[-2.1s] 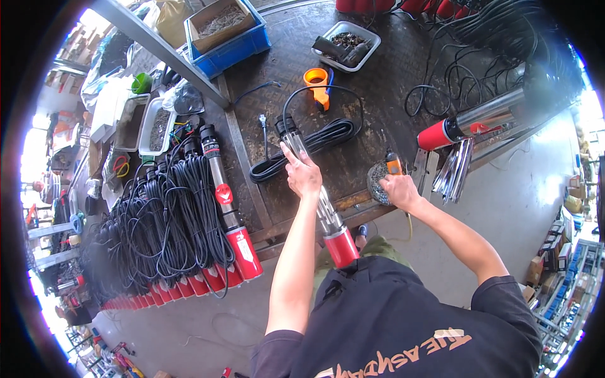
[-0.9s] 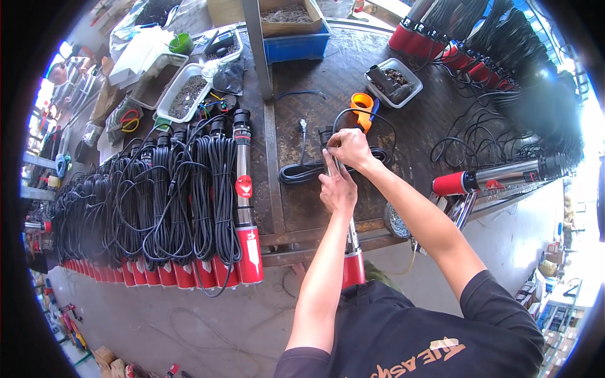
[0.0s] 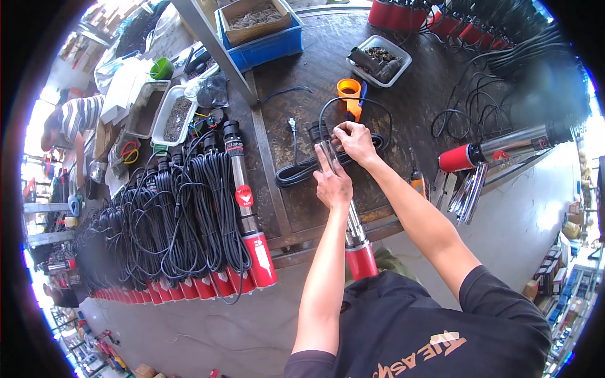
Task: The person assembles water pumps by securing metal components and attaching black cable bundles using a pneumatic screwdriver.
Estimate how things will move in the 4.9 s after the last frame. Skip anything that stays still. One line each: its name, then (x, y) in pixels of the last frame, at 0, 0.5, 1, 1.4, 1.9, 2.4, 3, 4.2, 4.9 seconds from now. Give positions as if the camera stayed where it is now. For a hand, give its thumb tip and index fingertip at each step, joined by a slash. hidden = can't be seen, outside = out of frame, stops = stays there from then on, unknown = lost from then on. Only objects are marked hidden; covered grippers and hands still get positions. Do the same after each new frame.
steel water pump with red base: (341, 200) (341, 202) (337, 208) (335, 208) (341, 199) (343, 197) (342, 196) (349, 196) (352, 194)
orange pneumatic screwdriver: (417, 184) (417, 184) (422, 195) (452, 182) (413, 127) (354, 114) (355, 118) (344, 122) (333, 120)
left hand: (336, 162)/(315, 148) (337, 159)/(314, 150) (328, 162)/(307, 147) (325, 162)/(306, 148) (335, 162)/(313, 148) (340, 164)/(318, 148) (339, 164)/(317, 148) (346, 161)/(326, 144) (350, 159)/(320, 155)
right hand: (335, 130)/(335, 130) (322, 140)/(332, 133) (414, 181)/(404, 181) (433, 170)/(423, 170) (380, 113)/(398, 91) (345, 114)/(346, 105) (345, 117)/(347, 109) (338, 118)/(338, 108) (325, 120)/(324, 113)

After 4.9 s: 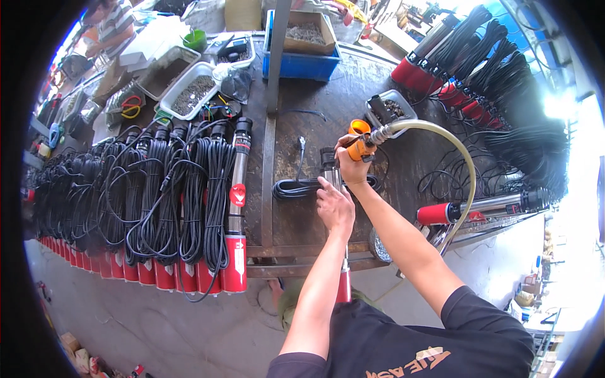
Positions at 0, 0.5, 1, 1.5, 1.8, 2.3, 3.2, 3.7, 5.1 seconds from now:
orange pneumatic screwdriver: (359, 148) (453, 266) (473, 294) (472, 296) (475, 298) (479, 300) (425, 295) (408, 285) (415, 279)
left hand: (344, 190)/(318, 179) (393, 235)/(394, 229) (393, 230)/(382, 231) (373, 236)/(371, 236) (389, 235)/(386, 240) (379, 257)/(386, 265) (346, 265)/(353, 262) (336, 259)/(340, 264) (333, 257)/(337, 260)
right hand: (338, 148)/(340, 142) (421, 245)/(425, 239) (437, 275)/(441, 272) (434, 275)/(438, 272) (438, 278)/(443, 274) (441, 281)/(444, 273) (402, 279)/(406, 269) (380, 273)/(384, 264) (382, 264)/(389, 256)

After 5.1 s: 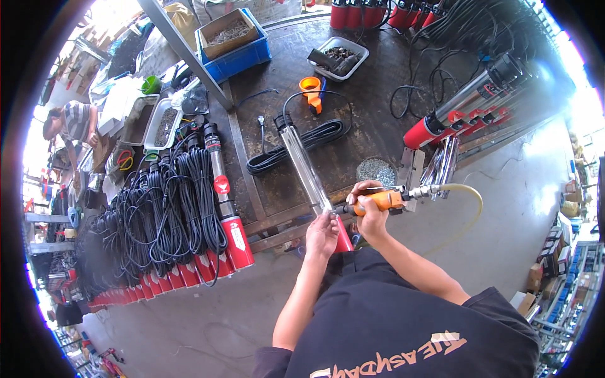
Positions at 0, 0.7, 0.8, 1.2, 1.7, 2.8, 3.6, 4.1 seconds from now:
steel water pump with red base: (310, 180) (313, 179) (312, 178) (315, 177) (315, 178) (297, 186) (252, 168) (247, 184)
coiled black cable bundle: (296, 146) (296, 146) (296, 146) (296, 146) (296, 146) (297, 145) (271, 91) (306, 69)
orange pneumatic screwdriver: (376, 201) (362, 194) (362, 188) (355, 178) (360, 183) hidden (375, 173) (375, 173)
left hand: (323, 210)/(328, 211) (322, 201)/(327, 202) (325, 202)/(331, 204) (335, 203)/(326, 214) (335, 201)/(328, 214) (324, 214)/(295, 214) (271, 189)/(248, 188) (262, 200)/(243, 191)
right hand: (360, 200)/(363, 189) (347, 192)/(348, 183) (345, 186)/(347, 178) (333, 181)/(335, 174) (342, 184)/(345, 177) (317, 153)/(312, 137) (310, 91)/(292, 72) (316, 40)/(304, 49)

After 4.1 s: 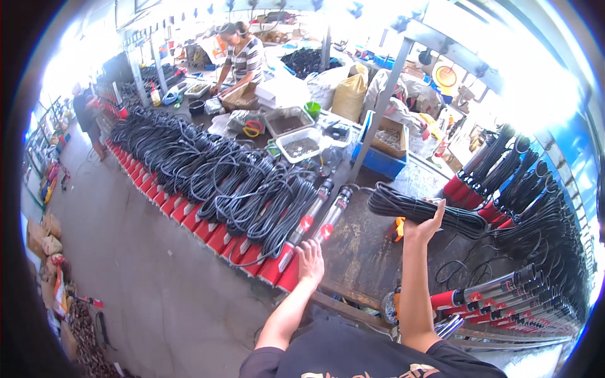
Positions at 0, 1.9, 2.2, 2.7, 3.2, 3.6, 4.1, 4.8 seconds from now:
coiled black cable bundle: (427, 211) (318, 229) stops
bunch of shiny metal strips: (449, 327) (449, 327) (449, 327) (439, 331) (443, 334) (446, 334) (446, 338) (456, 341)
left hand: (317, 257)/(313, 240) (365, 238)/(371, 233) (394, 233)/(396, 231) (414, 249)/(416, 247) (448, 326)/(450, 323) (410, 330)/(412, 307) (408, 328)/(404, 308) (409, 332)/(407, 314)
right hand: (445, 201)/(435, 199) (330, 270)/(336, 267) (387, 299)/(388, 299) (429, 325)/(445, 344) (429, 331)/(442, 346) (427, 331)/(443, 343) (425, 333)/(437, 348) (445, 333)/(448, 353)

